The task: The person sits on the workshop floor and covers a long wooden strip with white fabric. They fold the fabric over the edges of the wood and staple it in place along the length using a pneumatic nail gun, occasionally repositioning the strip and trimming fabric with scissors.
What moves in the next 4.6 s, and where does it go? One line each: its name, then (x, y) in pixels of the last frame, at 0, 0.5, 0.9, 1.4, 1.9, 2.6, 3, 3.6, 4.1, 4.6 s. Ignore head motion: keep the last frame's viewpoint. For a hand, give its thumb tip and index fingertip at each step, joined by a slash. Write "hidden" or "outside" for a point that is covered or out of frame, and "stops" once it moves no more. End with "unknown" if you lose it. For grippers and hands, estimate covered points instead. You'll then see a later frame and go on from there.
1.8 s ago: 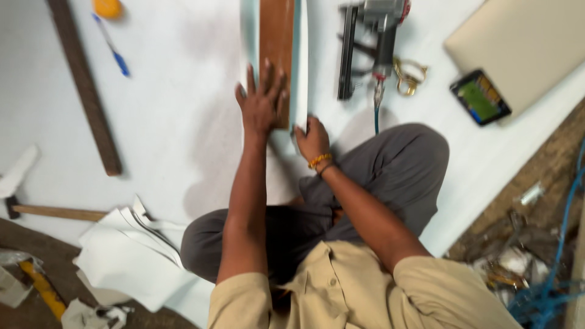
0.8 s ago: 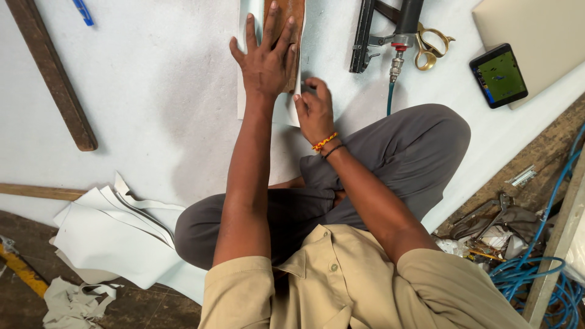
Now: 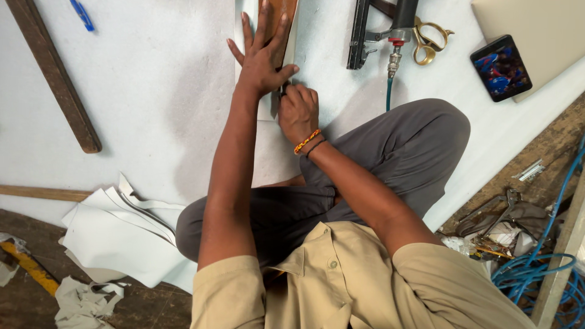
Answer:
long wooden strip wrapped in white fabric: (276, 27) (279, 17) (284, 10) (289, 10) (289, 13) outside outside outside outside outside
grey and red pneumatic staple gun: (386, 20) (386, 8) outside (338, 80) (304, 95) outside outside stops
left hand: (298, 75)/(287, 21) (292, 73)/(291, 16) (296, 67)/(296, 12) (300, 62)/(301, 8) (298, 61)/(301, 7) (295, 60)/(296, 8) (293, 59)/(290, 8) (287, 48)/(285, 4) (248, 53)/(233, 53) (248, 50)/(248, 55)
right hand: (280, 101)/(282, 101) (389, 4)/outside (402, 3)/outside (369, 91)/(366, 62) (348, 96)/(339, 80) outside (296, 64)/(306, 45) (270, 65)/(289, 33) (270, 52)/(275, 5) (265, 62)/(277, 8)

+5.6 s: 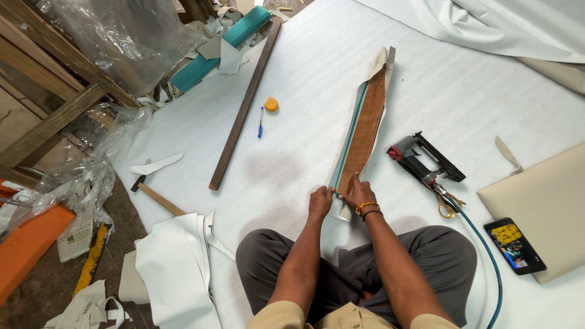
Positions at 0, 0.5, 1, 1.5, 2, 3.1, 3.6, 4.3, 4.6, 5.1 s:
long wooden strip wrapped in white fabric: (367, 128) (361, 141) (356, 152) (356, 155) (354, 156) (366, 127) (362, 139) (369, 106) (372, 124) (376, 121)
grey and red pneumatic staple gun: (422, 160) (422, 160) (422, 160) (422, 160) (422, 160) (413, 161) (416, 159) (366, 172) (360, 181) (346, 180)
left hand: (335, 184)/(330, 192) (329, 190)/(327, 199) (329, 194)/(328, 198) (331, 189)/(329, 192) (341, 193)/(338, 194) (350, 185)/(351, 193) (354, 187)/(345, 181) (351, 186)/(341, 176) (362, 193)/(349, 185) (367, 196)/(362, 193)
right hand: (336, 196)/(356, 169) (343, 195)/(358, 167) (342, 196)/(356, 168) (341, 195)/(356, 168) (341, 196)/(354, 169) (400, 158)/(411, 151) (415, 166)/(432, 156) (376, 187)/(378, 174) (380, 198)/(377, 182) (372, 193)/(370, 182)

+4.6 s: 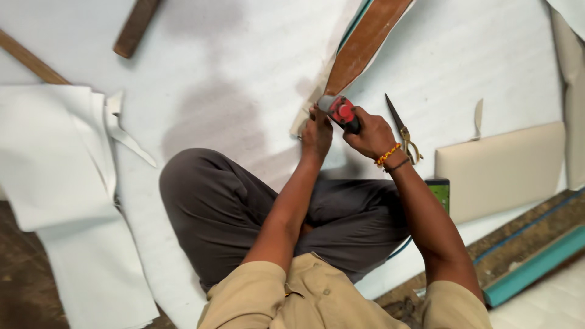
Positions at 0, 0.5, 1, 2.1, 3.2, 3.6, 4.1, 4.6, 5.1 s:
long wooden strip wrapped in white fabric: (373, 32) (376, 28) (379, 28) (373, 36) (370, 39) (384, 12) (387, 25) stops
grey and red pneumatic staple gun: (341, 111) (330, 107) (353, 98) (332, 114) (399, 116) (433, 107) (377, 97) (285, 37) (287, 51)
left hand: (326, 115)/(316, 102) (330, 120)/(326, 114) (332, 119)/(322, 107) (327, 119)/(321, 107) (331, 118)/(321, 102) (337, 119)/(327, 105) (334, 153)/(322, 158) (272, 105)/(267, 123) (284, 116)/(275, 129)
right hand: (349, 132)/(352, 113) (344, 126)/(345, 111) (365, 119)/(372, 102) (348, 128)/(346, 114) (400, 127)/(411, 101) (428, 121)/(433, 107) (395, 90)/(385, 84) (338, 94)/(344, 81) (330, 94)/(339, 88)

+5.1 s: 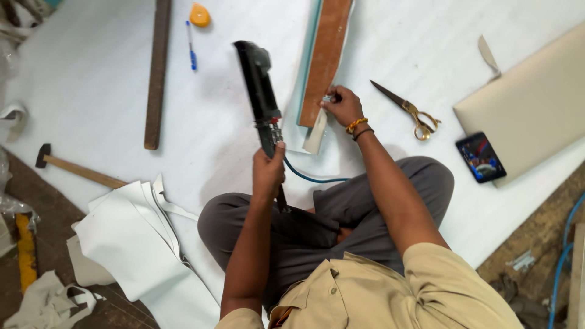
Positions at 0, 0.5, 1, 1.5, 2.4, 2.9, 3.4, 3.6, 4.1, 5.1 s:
grey and red pneumatic staple gun: (259, 91) (306, 88) (323, 96) (309, 96) (280, 101) (276, 96) (289, 100) (288, 100) (276, 96) (331, 114)
small strip of metal staples: (326, 99) (357, 92) (324, 101) (309, 101) (328, 107) (311, 92) (292, 90) (290, 92) hidden hidden
left hand: (282, 142)/(280, 155) (316, 150)/(309, 158) (326, 155)/(316, 162) (320, 152)/(311, 163) (311, 137)/(310, 147) (307, 134)/(308, 127) (325, 154)/(322, 143) (325, 156)/(322, 144) (312, 136)/(313, 122) (241, 210)/(265, 203)
right hand: (323, 103)/(329, 95) (353, 95)/(355, 88) (327, 102)/(334, 97) (316, 94)/(327, 75) (331, 106)/(330, 99) (319, 88)/(319, 80) (297, 88)/(298, 84) (297, 92)/(297, 85) (309, 97)/(306, 105) (327, 112)/(315, 113)

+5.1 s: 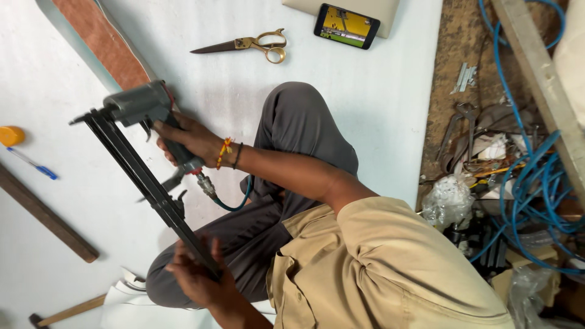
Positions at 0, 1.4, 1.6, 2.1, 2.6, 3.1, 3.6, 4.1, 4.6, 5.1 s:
long wooden strip wrapped in white fabric: (91, 32) (91, 32) (91, 32) (150, 97) (119, 65) (115, 58) (110, 54) (111, 52) (119, 60) (149, 94)
grey and red pneumatic staple gun: (142, 137) (218, 54) (205, 53) (198, 61) stops
left hand: (163, 265)/(188, 236) (173, 158)/(165, 158) (160, 151)/(148, 151) (173, 136)/(167, 142) (164, 147)/(162, 150) (164, 150)/(165, 158) (164, 146)/(157, 149) (165, 145)/(164, 149) (166, 146)/(168, 151) (174, 140)/(173, 145)
right hand: (155, 128)/(157, 133) (195, 63)/(192, 51) (202, 67)/(190, 53) (175, 110)/(158, 101) (163, 139)/(154, 131) (167, 141)/(157, 133) (161, 144)/(153, 125) (171, 137)/(154, 119) (172, 131)/(152, 112) (191, 141)/(159, 112)

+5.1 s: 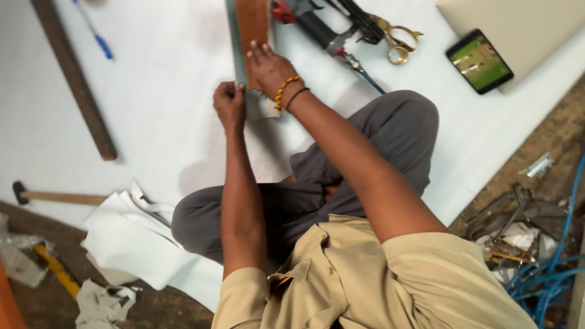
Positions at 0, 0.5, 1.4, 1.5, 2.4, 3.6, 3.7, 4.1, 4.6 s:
long wooden strip wrapped in white fabric: (252, 23) (260, 26) outside outside outside outside outside outside (252, 38)
grey and red pneumatic staple gun: (324, 18) (324, 18) (324, 18) (324, 18) (291, 41) (331, 45) (334, 46) (332, 60) (336, 57)
left hand: (242, 79)/(238, 83) (243, 82)/(242, 86) (266, 89)/(262, 72) (268, 89)/(262, 72) (292, 83)/(270, 69) (282, 72)/(273, 66) (261, 65)/(263, 71) (264, 51)/(265, 53) (275, 116)/(272, 110)
right hand: (258, 89)/(245, 44) (270, 83)/(258, 51) (265, 74)/(255, 49) (267, 66)/(265, 50) (309, 56)/(303, 37) (340, 65)/(341, 38) (338, 76)/(339, 43) (332, 90)/(325, 61) (283, 32)/(278, 43)

